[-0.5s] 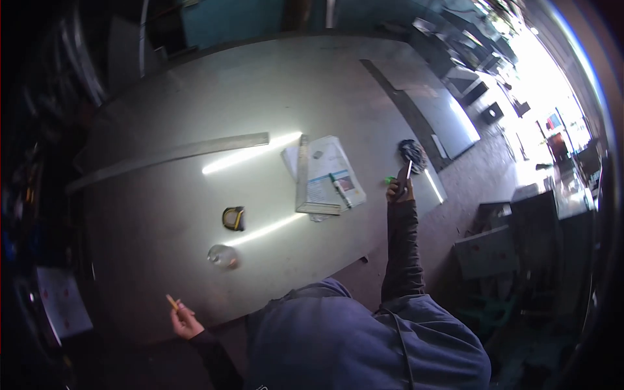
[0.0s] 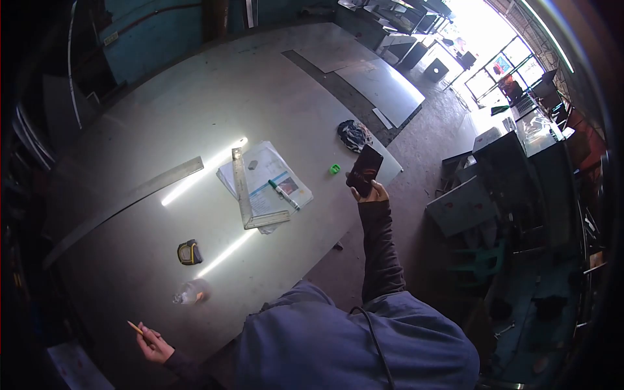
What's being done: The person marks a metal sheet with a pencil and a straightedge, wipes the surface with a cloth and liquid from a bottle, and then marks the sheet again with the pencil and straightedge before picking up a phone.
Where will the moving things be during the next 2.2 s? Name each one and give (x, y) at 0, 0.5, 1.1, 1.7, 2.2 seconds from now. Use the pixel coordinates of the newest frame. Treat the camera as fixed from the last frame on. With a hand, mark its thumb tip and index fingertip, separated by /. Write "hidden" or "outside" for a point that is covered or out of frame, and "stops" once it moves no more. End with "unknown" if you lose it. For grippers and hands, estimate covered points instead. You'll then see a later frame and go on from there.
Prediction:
black smartphone: (365, 171) (376, 162) (368, 156) (367, 147) (366, 139)
yellow pencil: (137, 330) (141, 333) (144, 339) (147, 340) (149, 338)
left hand: (143, 329)/(140, 323) (149, 333)/(145, 327) (151, 340)/(147, 334) (155, 340)/(151, 335) (157, 339)/(152, 333)
right hand: (375, 180)/(365, 166) (390, 165)/(372, 159) (370, 167)/(362, 156) (361, 160)/(362, 149) (381, 146)/(363, 138)

